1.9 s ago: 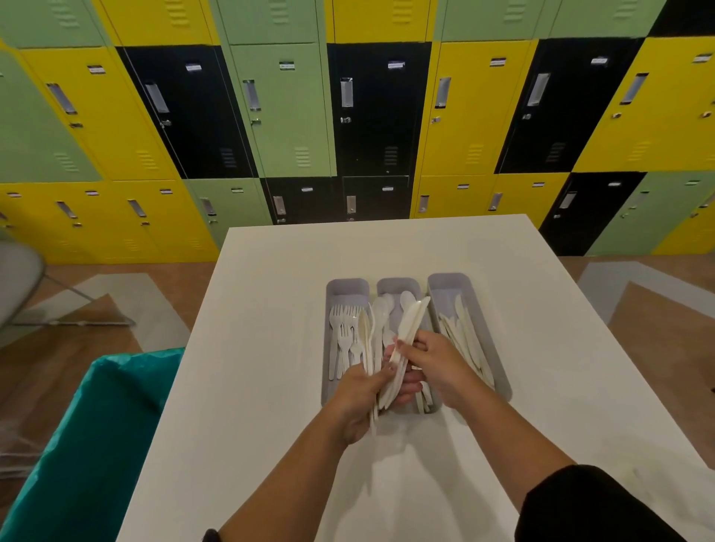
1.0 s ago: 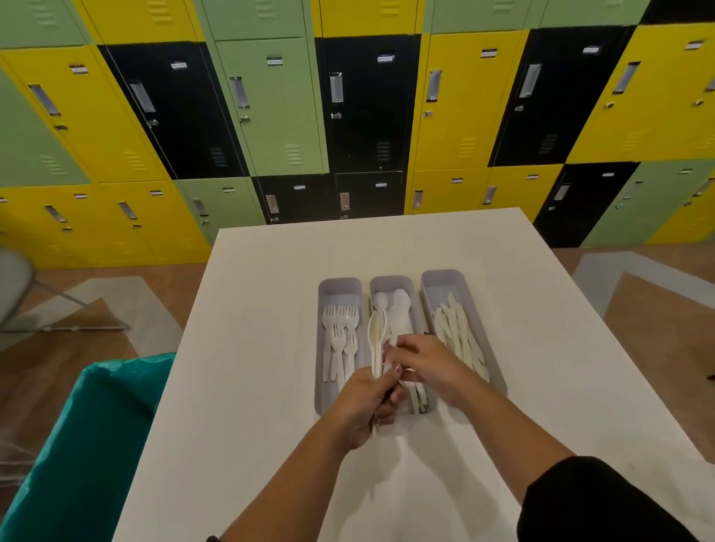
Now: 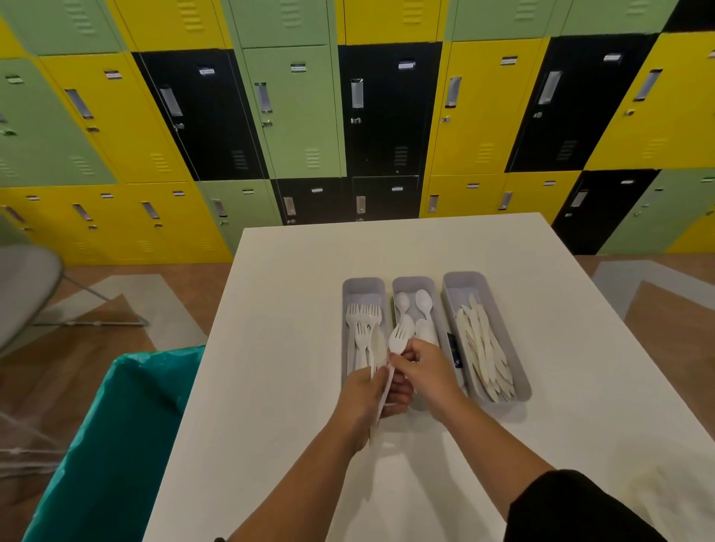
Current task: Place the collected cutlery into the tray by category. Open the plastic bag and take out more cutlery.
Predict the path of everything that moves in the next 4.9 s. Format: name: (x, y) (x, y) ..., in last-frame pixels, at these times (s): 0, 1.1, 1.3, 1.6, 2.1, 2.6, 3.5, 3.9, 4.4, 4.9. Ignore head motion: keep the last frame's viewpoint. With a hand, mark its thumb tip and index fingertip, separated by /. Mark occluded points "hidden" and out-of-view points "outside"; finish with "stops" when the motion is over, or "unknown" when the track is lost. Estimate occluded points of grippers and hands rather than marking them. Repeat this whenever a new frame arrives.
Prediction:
translucent white plastic bag: (674, 500) (674, 500) (674, 500) (674, 500) (674, 500) (674, 500) outside outside outside (637, 528)
small bunch of mixed plastic cutlery: (378, 363) (399, 359) (415, 357) (415, 351) (426, 346) hidden hidden hidden hidden hidden
left hand: (386, 364)/(410, 382) (406, 361)/(424, 388) (421, 364)/(441, 391) (414, 357)/(425, 366) (428, 342)/(421, 327) (481, 371)/(472, 344) outside/(700, 444) outside/(702, 450) (687, 484)/(629, 436) (501, 443)/(466, 410)
right hand: (391, 352)/(392, 358) (433, 332)/(424, 340) (490, 323)/(479, 317) (467, 325)/(476, 313) (458, 349)/(457, 335) (494, 378)/(490, 358) outside outside outside (525, 506)/(536, 417)

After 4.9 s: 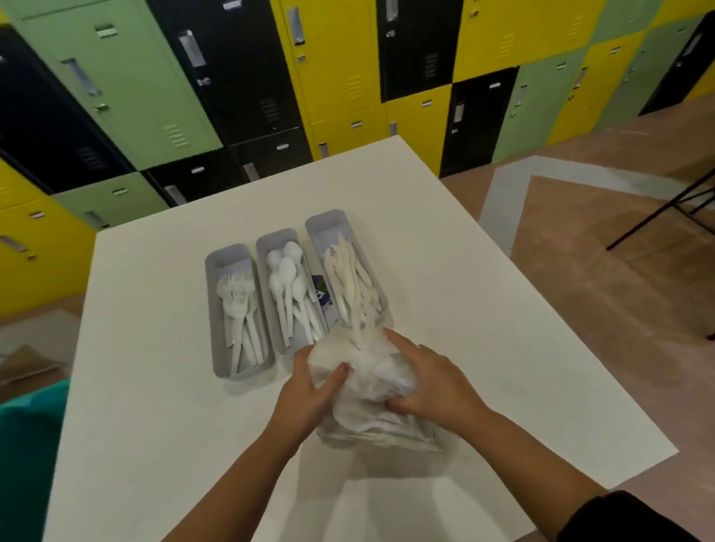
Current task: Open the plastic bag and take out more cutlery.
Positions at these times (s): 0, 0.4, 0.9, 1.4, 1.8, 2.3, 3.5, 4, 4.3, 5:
translucent white plastic bag: (366, 389) (298, 435) (301, 471) (306, 454) (297, 466) (308, 473) (288, 462) (300, 457) (302, 457) (310, 465)
left hand: (348, 357)/(324, 339) (272, 421)/(252, 408) (289, 442)/(283, 429) (234, 449)/(218, 462) (230, 414)/(238, 437) (304, 442)/(306, 392) (293, 467)/(277, 387) (291, 480)/(278, 385) (292, 479)/(277, 388) (300, 475)/(278, 390)
right hand: (379, 402)/(383, 325) (320, 440)/(300, 364) (301, 432)/(297, 415) (372, 383)/(361, 371) (337, 426)/(317, 417) (332, 441)/(316, 420) (304, 453)/(279, 410) (316, 458)/(303, 393) (310, 458)/(308, 388) (326, 466)/(302, 417)

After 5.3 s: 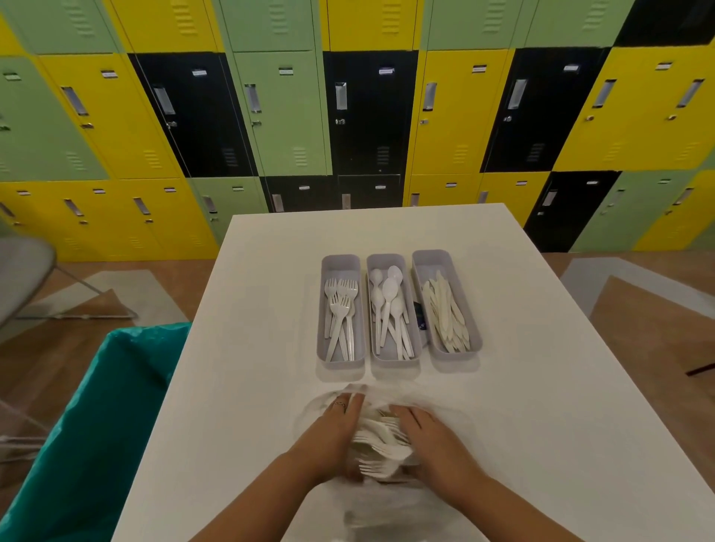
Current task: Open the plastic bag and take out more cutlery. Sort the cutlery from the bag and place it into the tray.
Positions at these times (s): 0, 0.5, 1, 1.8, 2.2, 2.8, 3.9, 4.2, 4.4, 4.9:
translucent white plastic bag: (391, 467) (394, 474) (403, 456) stops
bunch of white plastic cutlery, mostly forks: (382, 441) (383, 431) (416, 403) (416, 376) (420, 363) (437, 307) (481, 308) (470, 303) (458, 298) (429, 299)
left hand: (370, 470)/(365, 381) (372, 445)/(367, 382) (333, 337)/(358, 347) (389, 340)/(407, 339) (339, 287)/(356, 292) (422, 297)/(422, 313) (489, 305)/(479, 304) (454, 301)/(458, 301) (434, 301)/(441, 301) (409, 312)/(407, 321)
right hand: (396, 460)/(384, 401) (398, 449)/(385, 414) (410, 439)/(404, 419) (383, 384)/(380, 371) (391, 381)/(391, 383) (418, 319)/(414, 308) (474, 304)/(463, 294) (455, 306)/(448, 291) (443, 304)/(436, 293) (413, 308)/(406, 295)

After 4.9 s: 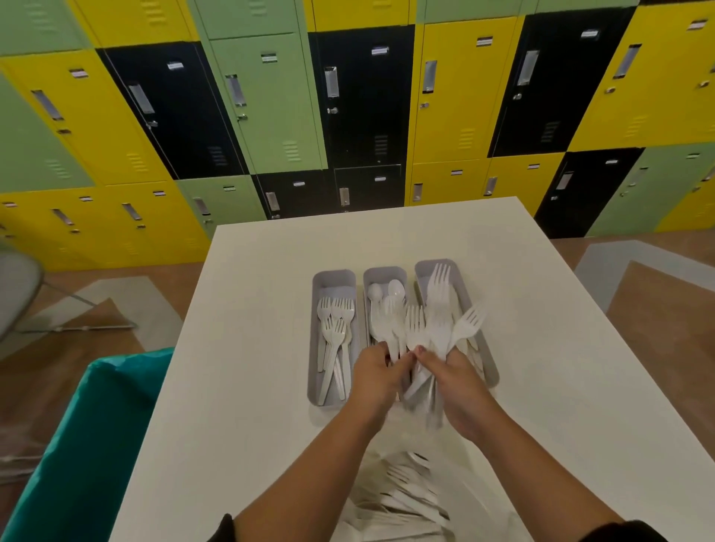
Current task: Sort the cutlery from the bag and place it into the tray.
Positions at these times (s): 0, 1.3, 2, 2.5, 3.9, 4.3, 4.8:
bunch of white plastic cutlery, mostly forks: (433, 346) (414, 343) (413, 345) (365, 340) hidden hidden hidden
left hand: (411, 350)/(409, 362) (391, 333)/(392, 338) (403, 352)/(403, 326) (343, 337)/(332, 315) (369, 429)/(359, 433) outside/(362, 468) outside/(353, 461)
right hand: (416, 346)/(407, 328) (396, 344)/(387, 332) (403, 348)/(389, 337) (355, 339)/(343, 328) (359, 447)/(350, 441) outside/(366, 502) outside/(375, 503)

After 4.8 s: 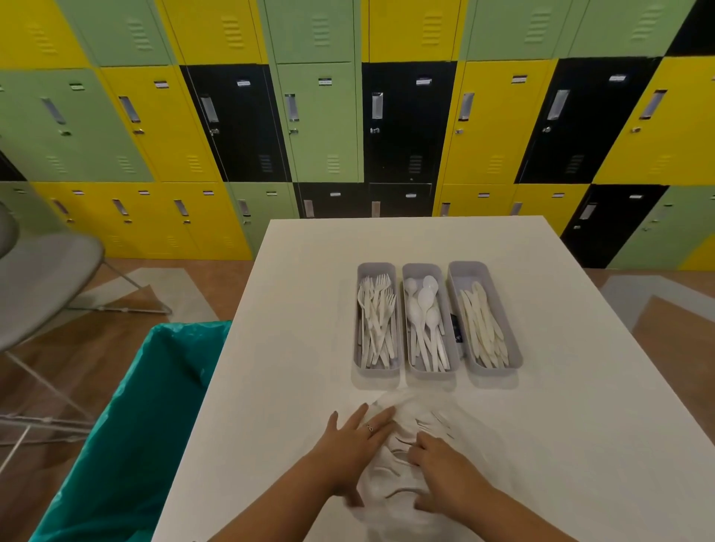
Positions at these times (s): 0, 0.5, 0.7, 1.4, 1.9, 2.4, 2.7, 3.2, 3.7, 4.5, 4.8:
bunch of white plastic spoons and knives: (400, 456) (399, 444) (412, 437) (438, 373) (441, 368) (440, 366) (446, 359) (460, 356) (486, 342) (514, 339) (512, 334)
left hand: (359, 501)/(391, 416) (364, 484)/(387, 410) (383, 461)/(384, 409) (432, 377)/(446, 369) (423, 367)/(433, 383) (445, 340)/(438, 347) (428, 332)/(434, 343) (413, 317)/(423, 319) (469, 320)/(462, 331) (475, 281)/(470, 280) (516, 305)/(514, 323)
right hand: (411, 496)/(408, 454) (415, 478)/(412, 463) (424, 449)/(422, 442) (433, 355)/(427, 342) (441, 347)/(430, 337) (428, 346)/(420, 332) (443, 342)/(429, 335) (447, 338)/(434, 337) (476, 324)/(466, 319) (504, 333)/(492, 330) (506, 322)/(491, 322)

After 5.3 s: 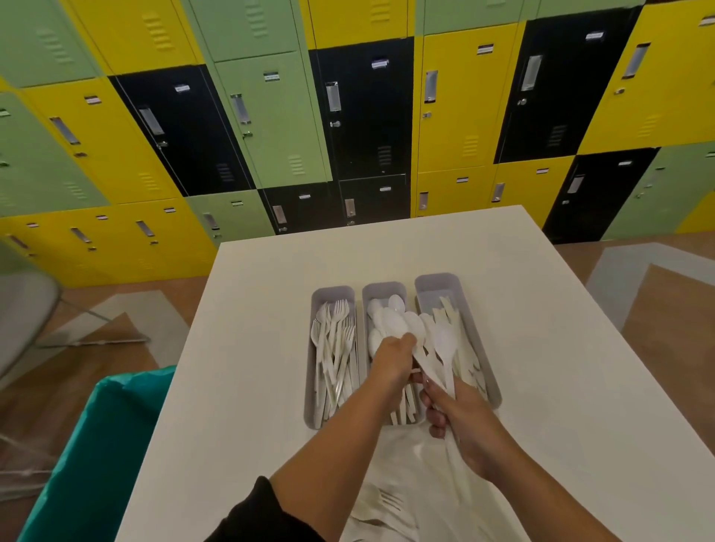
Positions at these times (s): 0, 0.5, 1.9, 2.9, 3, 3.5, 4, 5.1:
translucent white plastic bag: (419, 492) (419, 492) (419, 492) (419, 492) (419, 492) (419, 492) (407, 521) (402, 497)
bunch of white plastic spoons and knives: (444, 380) (428, 377) (428, 408) (458, 368) (458, 360) hidden hidden hidden
handful of white plastic spoons and forks: (382, 514) (382, 514) (382, 514) (382, 514) (382, 514) (382, 514) (378, 525) (382, 496)
left hand: (412, 340)/(425, 349) (403, 342)/(410, 347) (367, 290)/(375, 285) (454, 380)/(454, 355) (449, 370)/(445, 341) (400, 444)/(390, 445) outside/(363, 469) outside/(327, 452)
right hand: (422, 378)/(409, 382) (407, 382)/(398, 387) (412, 394)/(404, 413) (457, 342)/(446, 321) (459, 329)/(454, 303) (401, 436)/(386, 428) outside/(370, 490) outside/(376, 502)

